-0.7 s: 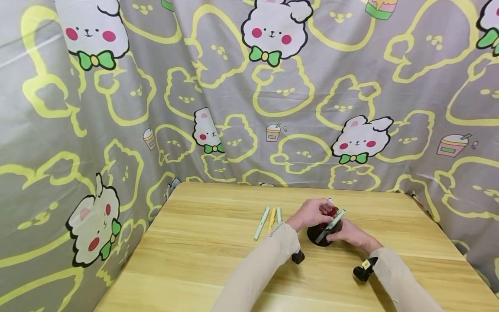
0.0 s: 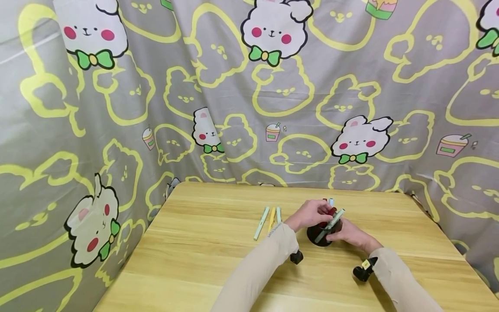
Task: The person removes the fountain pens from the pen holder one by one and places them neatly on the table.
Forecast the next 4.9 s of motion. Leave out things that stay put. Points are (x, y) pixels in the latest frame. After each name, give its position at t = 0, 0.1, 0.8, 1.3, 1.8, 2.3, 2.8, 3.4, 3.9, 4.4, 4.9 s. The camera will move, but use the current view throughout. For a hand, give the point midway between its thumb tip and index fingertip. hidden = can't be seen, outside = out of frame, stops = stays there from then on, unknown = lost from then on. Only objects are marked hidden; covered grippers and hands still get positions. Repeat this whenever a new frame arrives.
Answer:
dark red fountain pen: (330, 216) (330, 215) (322, 205) (322, 204) (316, 200) (283, 196) (258, 203) (251, 215) (254, 219) stops
left hand: (335, 217) (335, 216) (329, 196) (327, 194) (317, 187) (285, 182) (260, 190) (252, 202) (255, 207) (255, 211) (255, 211)

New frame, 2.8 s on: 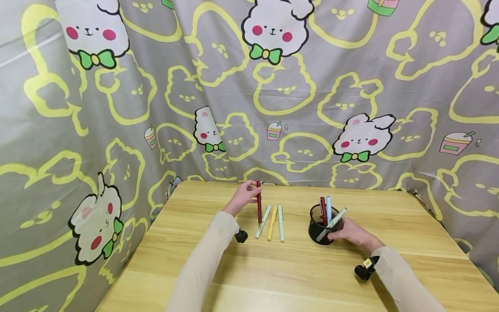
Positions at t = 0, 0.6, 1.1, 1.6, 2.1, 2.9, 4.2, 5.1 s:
dark red fountain pen: (259, 202) (253, 214) (255, 218) (255, 221) (254, 221) (259, 221) stops
left hand: (262, 189) (253, 201) (256, 206) (257, 209) (257, 210) (254, 208) (316, 209) (337, 212)

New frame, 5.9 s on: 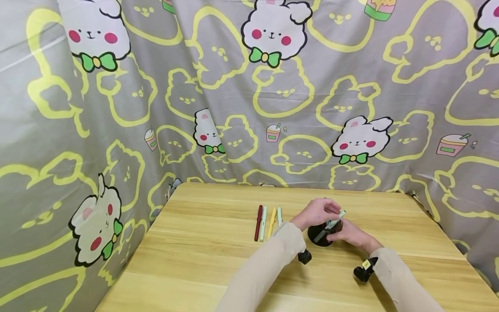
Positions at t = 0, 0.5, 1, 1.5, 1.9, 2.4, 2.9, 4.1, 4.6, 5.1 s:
pale green fountain pen: (331, 226) (331, 226) (330, 226) (330, 224) (330, 221) (332, 218) (332, 216) (306, 198) (291, 195) (268, 201)
left hand: (344, 215) (346, 217) (346, 217) (343, 216) (343, 208) (345, 204) (342, 203) (304, 180) (290, 177) (270, 182)

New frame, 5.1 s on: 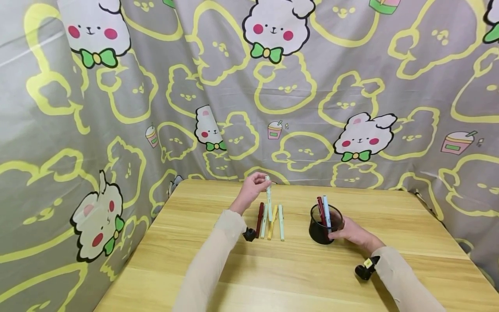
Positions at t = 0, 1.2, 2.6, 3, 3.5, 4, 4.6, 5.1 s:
pale green fountain pen: (269, 198) (249, 217) (251, 219) stops
left hand: (271, 180) (252, 201) (252, 201) (254, 204) (254, 205) (255, 206) (250, 202) (267, 193)

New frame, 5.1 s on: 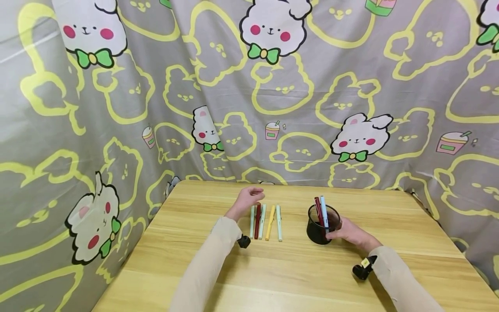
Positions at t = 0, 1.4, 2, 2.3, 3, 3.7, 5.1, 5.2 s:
dark red fountain pen: (320, 213) (320, 213) (320, 214) (319, 214) (315, 211) (311, 203) (268, 197) (265, 197)
left hand: (265, 194) (314, 200) (319, 201) (320, 201) (318, 198) (313, 188) (265, 177) (262, 178)

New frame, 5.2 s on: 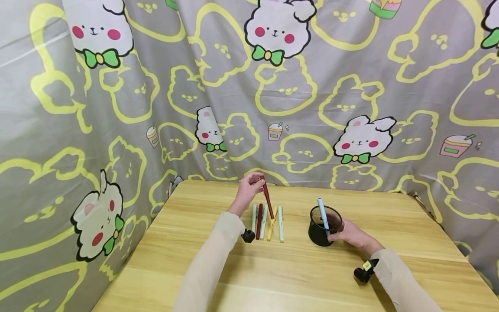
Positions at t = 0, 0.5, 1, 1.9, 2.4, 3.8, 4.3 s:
dark red fountain pen: (267, 198) (256, 199) (248, 209) (246, 219) (246, 219) (249, 220) (250, 220)
left hand: (265, 179) (254, 182) (247, 189) (247, 201) stops

